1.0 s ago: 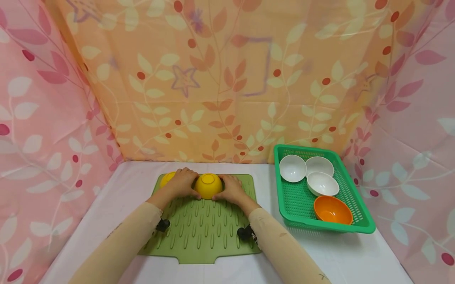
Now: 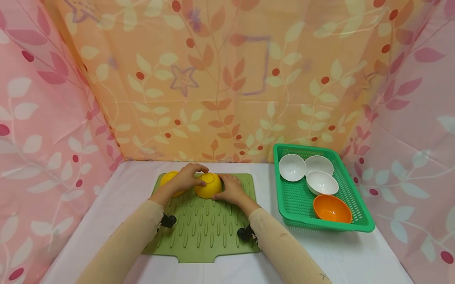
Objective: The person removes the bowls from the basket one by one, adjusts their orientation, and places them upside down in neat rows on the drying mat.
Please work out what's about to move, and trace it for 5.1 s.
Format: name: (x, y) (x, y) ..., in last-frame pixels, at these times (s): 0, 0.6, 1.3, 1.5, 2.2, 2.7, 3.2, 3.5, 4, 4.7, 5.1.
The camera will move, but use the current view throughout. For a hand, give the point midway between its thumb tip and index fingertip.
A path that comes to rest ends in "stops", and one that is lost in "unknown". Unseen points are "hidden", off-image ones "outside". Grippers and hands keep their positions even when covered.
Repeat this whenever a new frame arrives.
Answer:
white bowl: (292, 167) (292, 167) (292, 167) (292, 167) (292, 167) (291, 167) (291, 169) (290, 169) (291, 160) (282, 161) (266, 176)
right hand: (212, 186) (212, 184) (242, 151) (262, 147) (290, 157) (292, 165) (292, 170) (292, 170) (293, 161) (283, 161) (265, 177)

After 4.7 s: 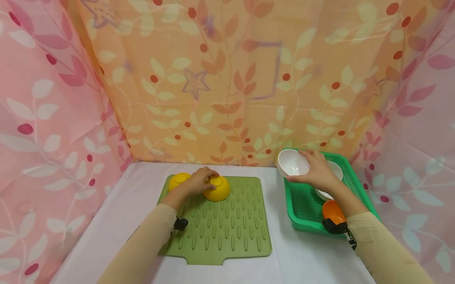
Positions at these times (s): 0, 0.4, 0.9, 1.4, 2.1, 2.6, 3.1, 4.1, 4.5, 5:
white bowl: (294, 164) (278, 179) (254, 200) (245, 214) (246, 218) (246, 220) (247, 219) (248, 215) (246, 214) (238, 209)
left hand: (216, 182) (216, 182) (216, 182) (216, 182) (220, 186) (223, 207) (228, 213) (232, 218) (231, 215) (228, 216)
right hand: (293, 164) (276, 180) (253, 203) (244, 216) (245, 220) (243, 223) (245, 222) (245, 219) (244, 218) (249, 208)

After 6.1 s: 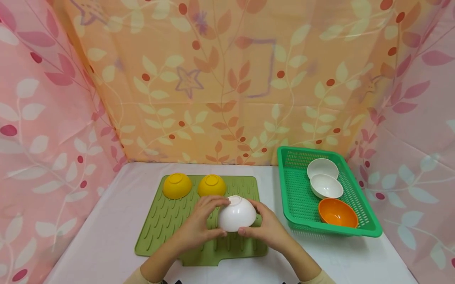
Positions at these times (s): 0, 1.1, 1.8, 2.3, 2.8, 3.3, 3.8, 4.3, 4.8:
white bowl: (237, 214) (236, 210) (230, 210) (234, 199) (239, 186) (242, 183) (242, 185) stops
left hand: (228, 220) (224, 212) (219, 213) (224, 201) (230, 187) (233, 184) (234, 188) stops
right hand: (241, 215) (244, 211) (240, 213) (243, 204) (247, 191) stops

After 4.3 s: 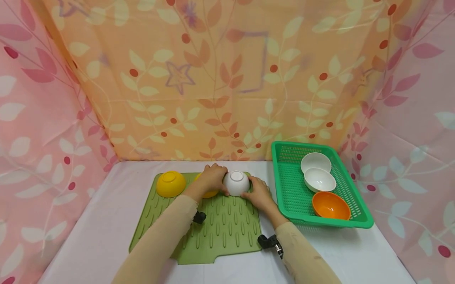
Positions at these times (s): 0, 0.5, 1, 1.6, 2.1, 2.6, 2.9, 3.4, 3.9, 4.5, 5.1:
left hand: (228, 187) (228, 185) (237, 176) stops
right hand: (243, 185) (244, 186) (243, 186) (238, 189) (261, 190) (313, 199) (326, 207) (332, 209) (334, 210) (330, 208) (328, 208)

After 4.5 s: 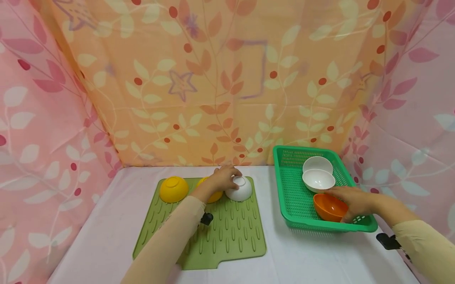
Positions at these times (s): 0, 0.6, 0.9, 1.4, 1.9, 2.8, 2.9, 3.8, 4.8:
orange bowl: (332, 207) (329, 209) (329, 205) (319, 190) (290, 199) (240, 226) stops
left hand: (240, 183) (240, 183) (240, 183) (240, 183) (239, 183) (239, 182) (239, 183) (223, 177) (216, 220)
right hand: (333, 211) (331, 212) (330, 206) (321, 191) (290, 201) (240, 228) stops

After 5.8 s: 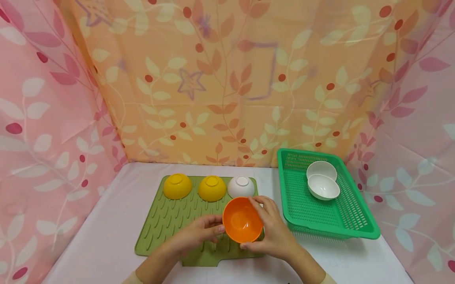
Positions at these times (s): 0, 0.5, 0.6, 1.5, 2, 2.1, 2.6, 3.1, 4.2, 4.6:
orange bowl: (243, 220) (241, 221) (240, 221) (237, 221) (240, 229) (240, 230) (239, 223) stops
left hand: (227, 225) (226, 225) (225, 224) (227, 231) (232, 239) (231, 240) (228, 224) stops

